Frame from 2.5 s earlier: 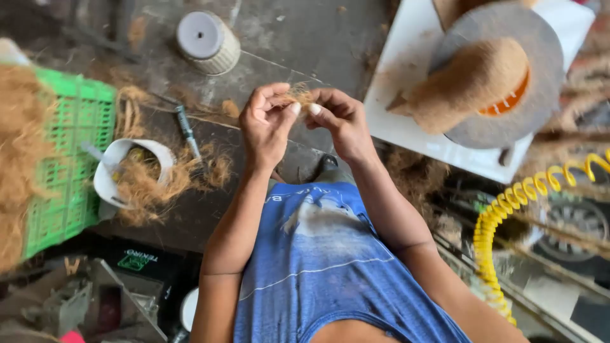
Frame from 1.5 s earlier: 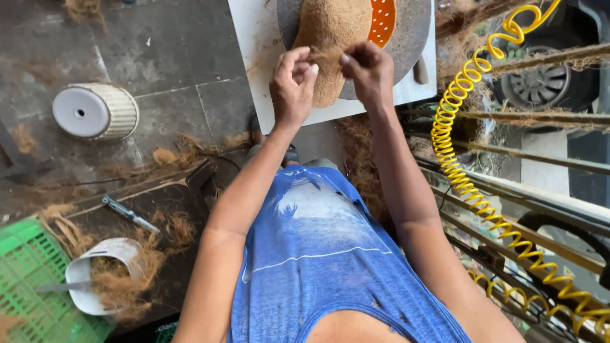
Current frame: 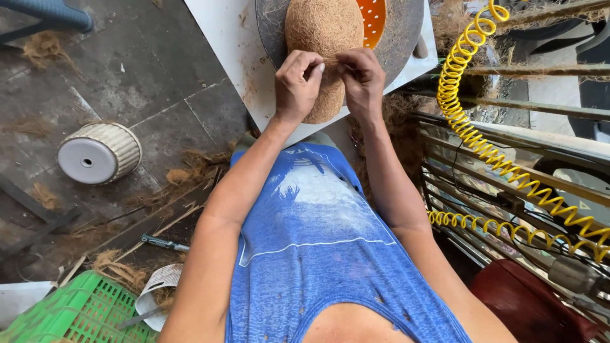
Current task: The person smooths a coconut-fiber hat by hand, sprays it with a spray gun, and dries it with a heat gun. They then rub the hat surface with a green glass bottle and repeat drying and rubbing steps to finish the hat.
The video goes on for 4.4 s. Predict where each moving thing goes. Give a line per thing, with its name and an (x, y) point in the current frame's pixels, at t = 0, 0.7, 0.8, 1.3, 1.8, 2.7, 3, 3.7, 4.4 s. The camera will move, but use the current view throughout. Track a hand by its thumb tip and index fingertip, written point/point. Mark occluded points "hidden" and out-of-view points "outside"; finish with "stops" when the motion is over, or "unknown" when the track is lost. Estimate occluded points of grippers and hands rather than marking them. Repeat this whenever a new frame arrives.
left hand: (318, 63)/(319, 65) (327, 71)/(330, 62) (326, 70)/(327, 63) (325, 64)/(327, 56) (328, 63)/(327, 54) (319, 66)/(322, 59) (311, 78)/(307, 71) (324, 66)/(317, 60) (317, 67)/(316, 62)
right hand: (340, 66)/(337, 56) (339, 67)/(340, 69) (339, 64)/(344, 63) (340, 59)/(341, 54) (335, 53)/(341, 53) (423, 66)/(433, 54) (355, 67)/(356, 56) (332, 64)/(337, 63) (343, 57)/(343, 56)

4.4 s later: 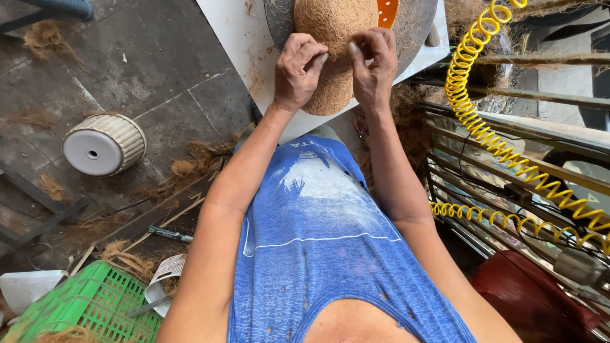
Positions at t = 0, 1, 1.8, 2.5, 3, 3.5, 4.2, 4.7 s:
coconut-fiber cap: (334, 40) (367, 61) (491, 115) (575, 50) outside outside outside outside
green spray gun with metal cup: hidden hidden hidden outside outside outside outside (605, 17)
left hand: (326, 54)/(324, 49) (344, 70)/(330, 48) (464, 118)/(486, 105) (572, 63)/(576, 14) (519, 18)/outside outside outside outside
right hand: (353, 44)/(353, 42) (432, 51)/(418, 37) outside/(601, 134) outside outside outside outside (588, 66)/(577, 44)

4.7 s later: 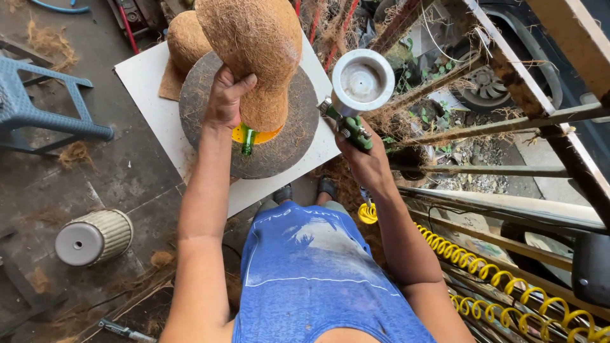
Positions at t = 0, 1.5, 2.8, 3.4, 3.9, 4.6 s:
coconut-fiber cap: (254, 52) (262, 71) (264, 74) (264, 84) stops
green spray gun with metal cup: (354, 103) (364, 82) (354, 81) (357, 87) (331, 105) (325, 109)
left hand: (256, 78)/(255, 65) (252, 86)/(249, 67) (264, 95)/(262, 81) (256, 95)/(257, 79) (258, 87)/(265, 84) (279, 96)/(277, 97)
right hand: (338, 136)/(335, 122) (350, 125)/(350, 121) (342, 123)/(344, 123) (346, 127)/(347, 129) (326, 141)/(328, 134) (318, 141)/(322, 137)

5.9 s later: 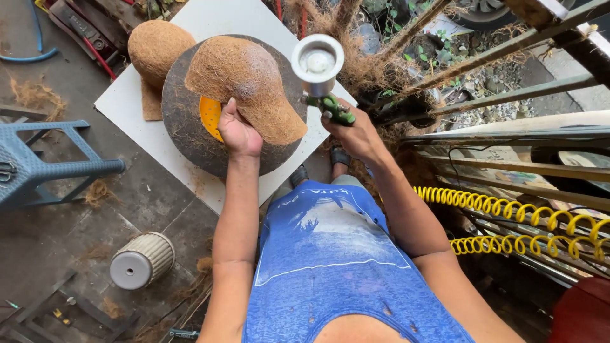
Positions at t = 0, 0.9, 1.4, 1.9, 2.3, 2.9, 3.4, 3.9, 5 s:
coconut-fiber cap: (244, 84) (278, 102) (310, 121) (320, 125) (361, 116) (494, 180) (505, 205) (493, 197) (436, 202)
green spray gun with metal cup: (321, 82) hidden hidden outside outside outside outside hidden hidden
black dryer-style heat gun: outside outside outside outside outside outside outside outside (513, 190)
left hand: (233, 100)/(232, 84) (251, 104)/(267, 82) (287, 119)/(293, 90) (293, 122)/(308, 100) (333, 105)/(362, 92) (476, 199)/(483, 176) (487, 212)/(497, 198) (474, 209)/(480, 193) (423, 214)/(430, 193)

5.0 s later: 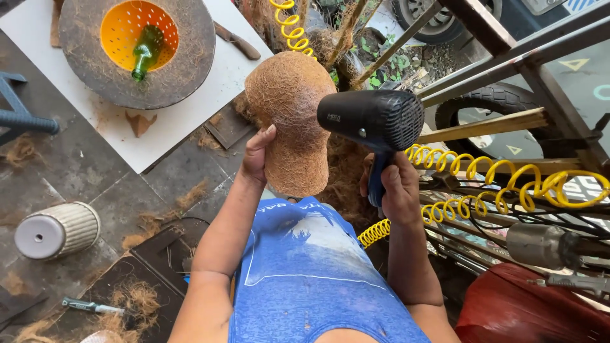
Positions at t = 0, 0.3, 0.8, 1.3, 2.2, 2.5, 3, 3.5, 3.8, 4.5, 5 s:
black dryer-style heat gun: (374, 122) (377, 120) (364, 114) (378, 102) (343, 112) (338, 115) (370, 104) (385, 102) (373, 103) (379, 110) (390, 107)
left hand: (276, 128)/(287, 110) (273, 127)/(283, 109) (279, 118)/(294, 105) (268, 113)/(293, 105) (275, 115)/(304, 106) (269, 111)/(302, 106) (255, 109)/(284, 97) (260, 110)/(288, 97) (266, 108)/(294, 96) (267, 109)/(296, 95) (272, 114)/(300, 100)
right hand: (395, 168)/(372, 149) (397, 163)/(373, 153) (385, 158)/(363, 144) (394, 144)/(371, 133) (370, 150)/(349, 142) (359, 152)/(344, 148) (391, 143)/(369, 135) (404, 140)/(378, 132) (396, 145)/(371, 134) (400, 153)/(377, 141) (409, 149)/(385, 138)

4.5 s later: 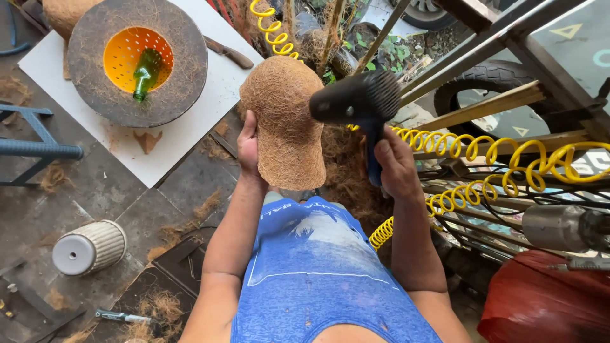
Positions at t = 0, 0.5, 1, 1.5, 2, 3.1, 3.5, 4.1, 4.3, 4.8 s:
coconut-fiber cap: (284, 119) (285, 120) (285, 123) (281, 119) (338, 126) (315, 117) (252, 99) (89, 72) (52, 89) (65, 122)
black dryer-style heat gun: (358, 102) (367, 98) (351, 110) (490, 54) outside (563, 81) (449, 48) hidden hidden hidden
left hand: (251, 113)/(278, 97) (256, 118)/(282, 101) (256, 116)/(285, 100) (247, 115)/(274, 97) (315, 106)/(340, 109) (291, 111)/(322, 106) (220, 96)/(257, 77) (57, 90)/(86, 56) (22, 110)/(46, 74) (27, 179)/(41, 145)
right hand: (382, 142)/(360, 133) (390, 138)/(367, 129) (378, 144)/(354, 130) (456, 115)/(455, 87) outside (563, 79)/(553, 66) (381, 62)/(388, 43) (139, 54)/(149, 27) (112, 48)/(120, 40) (133, 89)/(120, 50)

